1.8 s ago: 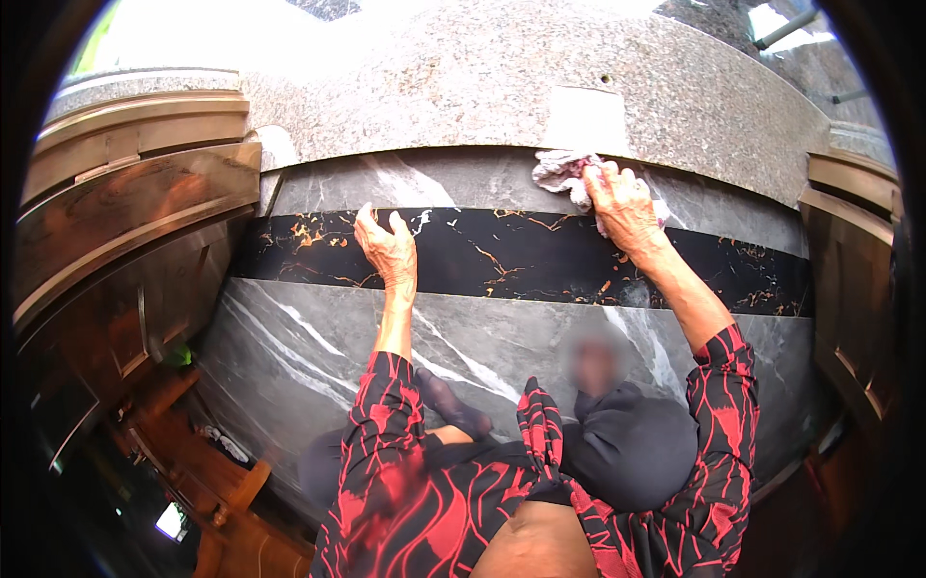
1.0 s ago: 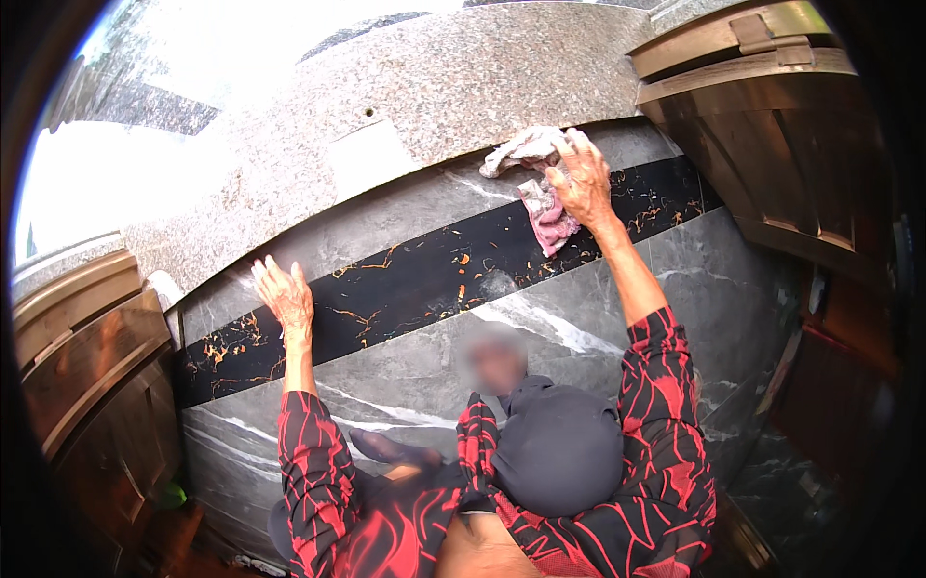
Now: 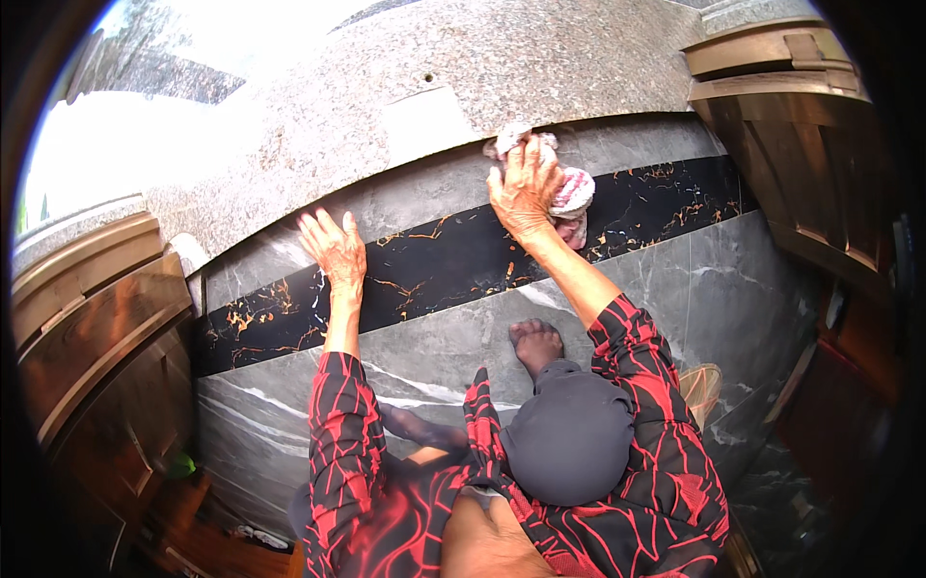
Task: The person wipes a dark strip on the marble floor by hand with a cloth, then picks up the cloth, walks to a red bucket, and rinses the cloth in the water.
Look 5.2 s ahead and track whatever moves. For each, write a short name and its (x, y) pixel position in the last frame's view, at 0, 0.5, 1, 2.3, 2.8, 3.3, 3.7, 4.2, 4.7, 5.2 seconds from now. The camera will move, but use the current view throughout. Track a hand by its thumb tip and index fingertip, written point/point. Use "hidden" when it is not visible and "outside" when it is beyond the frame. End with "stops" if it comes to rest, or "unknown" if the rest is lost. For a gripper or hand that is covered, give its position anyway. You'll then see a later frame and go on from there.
white and pink cloth: (550, 176) (580, 160) (527, 175) (263, 251) (242, 263) (234, 262) (234, 252) (243, 254) (239, 259) (240, 267)
left hand: (349, 214)/(316, 208) (286, 281)/(265, 282) (262, 292)/(242, 296) (254, 313)/(231, 314) stops
right hand: (495, 172)/(519, 140) (594, 149)/(606, 123) (491, 167)/(502, 155) (261, 272)/(248, 260) (230, 284)/(220, 270) (233, 303)/(219, 303) (230, 265)/(215, 256) (239, 265)/(222, 260) (236, 270)/(219, 265) (239, 271)/(231, 258)

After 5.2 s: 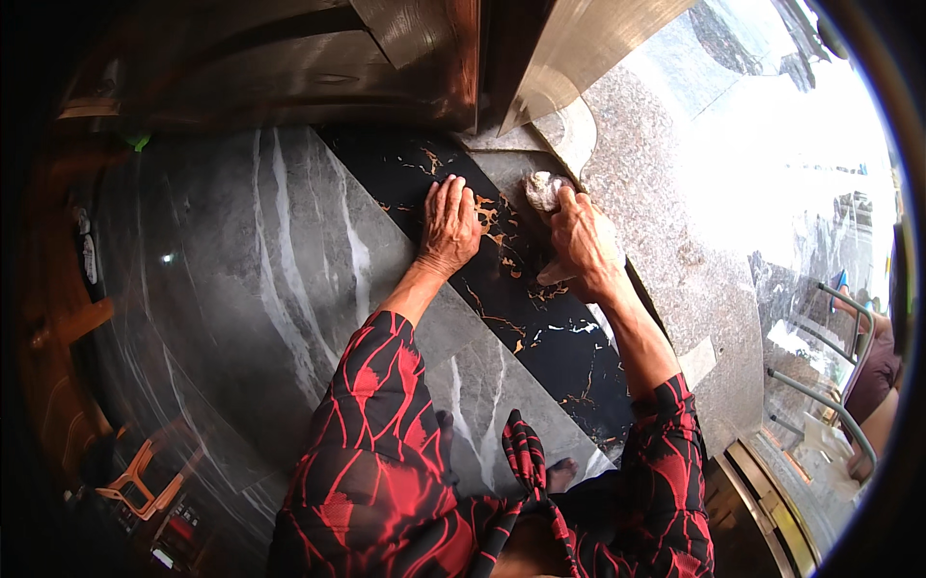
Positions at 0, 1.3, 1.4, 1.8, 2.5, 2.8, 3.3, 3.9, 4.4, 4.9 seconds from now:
white and pink cloth: (561, 214) (574, 233) (590, 257) (577, 264) (489, 274) (551, 288) (544, 338) (567, 344) (647, 404) (616, 372)
left hand: (472, 214)/(469, 187) (469, 211)/(466, 188) (470, 212)/(468, 189) (457, 201)/(453, 180) (349, 195)/(333, 190) (350, 191)/(331, 187) (355, 181)/(325, 177) (530, 302)/(542, 289) (456, 339)/(444, 332) (536, 246)/(556, 225)
right hand: (559, 216)/(563, 193) (561, 225)/(568, 189) (573, 256)/(591, 214) (568, 265)/(571, 253) (475, 304)/(459, 279) (563, 315)/(552, 280) (536, 369)/(533, 345) (556, 372)/(565, 352) (650, 400)/(670, 395) (632, 376)/(652, 362)

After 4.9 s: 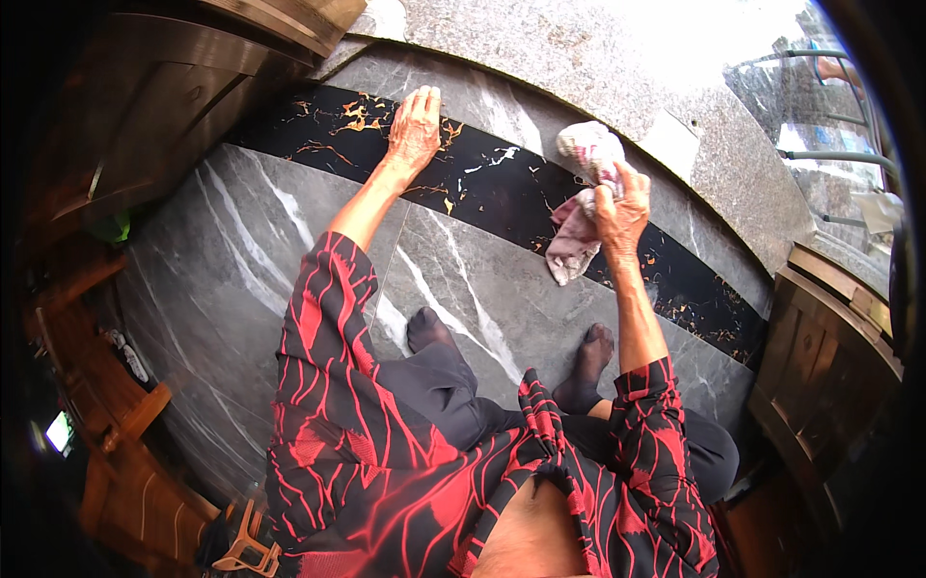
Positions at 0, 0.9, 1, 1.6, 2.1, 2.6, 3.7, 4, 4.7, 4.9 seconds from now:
left hand: (431, 116)/(434, 89) (427, 199)/(429, 191) (434, 201)/(438, 194) (416, 208)/(415, 194) stops
right hand: (603, 188)/(615, 162) (525, 212)/(530, 209) (511, 210)/(518, 206) (505, 212)/(507, 207) (492, 207)/(491, 205) (493, 226)/(493, 224) outside (555, 179)/(553, 179) (458, 242)/(458, 239) (484, 210)/(484, 205)

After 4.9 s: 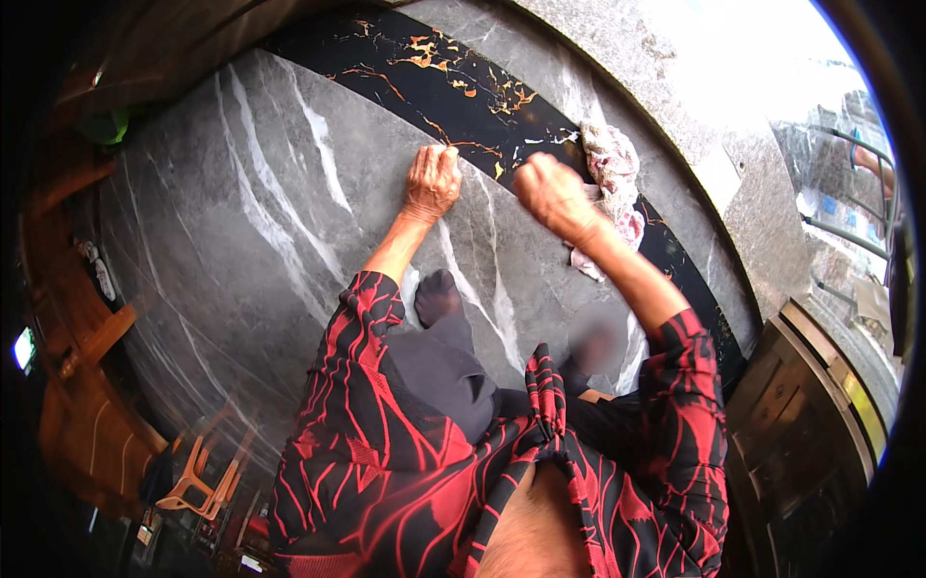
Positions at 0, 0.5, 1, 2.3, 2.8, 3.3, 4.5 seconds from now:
white and pink cloth: (612, 195) (607, 200) (454, 184) (579, 195) (596, 197) (607, 203) (756, 265)
left hand: (450, 163)/(453, 150) (450, 163)/(453, 150) (344, 123)/(355, 121) (479, 191)/(481, 187) (480, 194)/(482, 186) unknown
right hand: (525, 183)/(527, 178) (578, 222)/(588, 185) (416, 219)/(416, 188) (578, 220)/(586, 188) (605, 231)/(626, 196) (601, 251)/(641, 222) (750, 262)/(766, 275)

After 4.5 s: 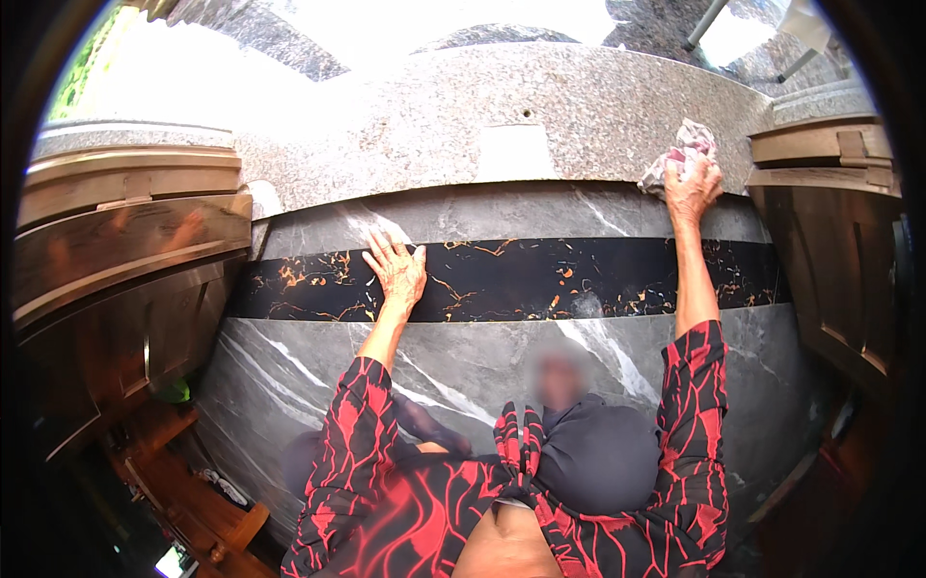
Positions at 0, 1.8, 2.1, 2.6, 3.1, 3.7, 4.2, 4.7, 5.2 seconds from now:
white and pink cloth: (684, 155) (719, 324) (718, 308) (599, 290) (709, 358) (624, 281) (579, 281) (426, 305) (401, 330)
left hand: (422, 249)/(387, 228) (389, 254)/(372, 236) (391, 257)/(375, 237) (392, 250)/(373, 235) (394, 260)/(380, 241) (324, 272)/(320, 252) (324, 358)/(285, 324) (333, 354)/(287, 319) (343, 357)/(292, 321)
right hand: (672, 160)/(699, 153) (743, 343)/(747, 342) (706, 313)/(731, 296) (594, 315)/(600, 292) (703, 350)/(719, 344) (624, 295)/(634, 270) (562, 324)/(569, 276) (459, 341)/(418, 327) (408, 341)/(396, 350)

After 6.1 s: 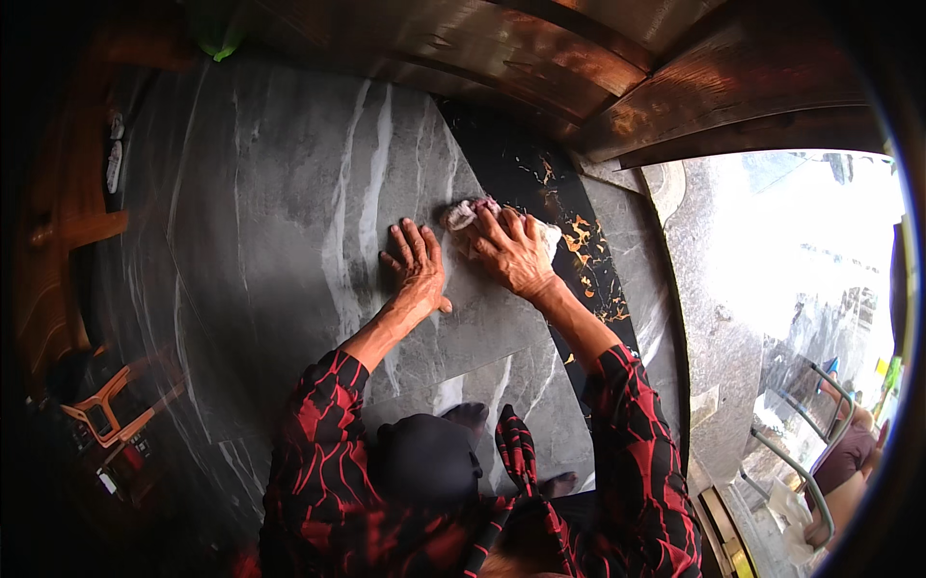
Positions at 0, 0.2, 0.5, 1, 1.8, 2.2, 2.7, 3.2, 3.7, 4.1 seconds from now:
white and pink cloth: (496, 228) (471, 140) (532, 159) (573, 213) (571, 197) (576, 187) (581, 199) (581, 219) (581, 218) (575, 225)
right hand: (483, 253)/(472, 227) (458, 159)/(450, 135) (500, 165)/(504, 140) (559, 233)/(570, 203) (556, 218)/(556, 187) (564, 204)/(561, 177) (566, 210)/(561, 174) (565, 228)/(562, 194) (563, 221)/(560, 187) (558, 226)/(554, 188)

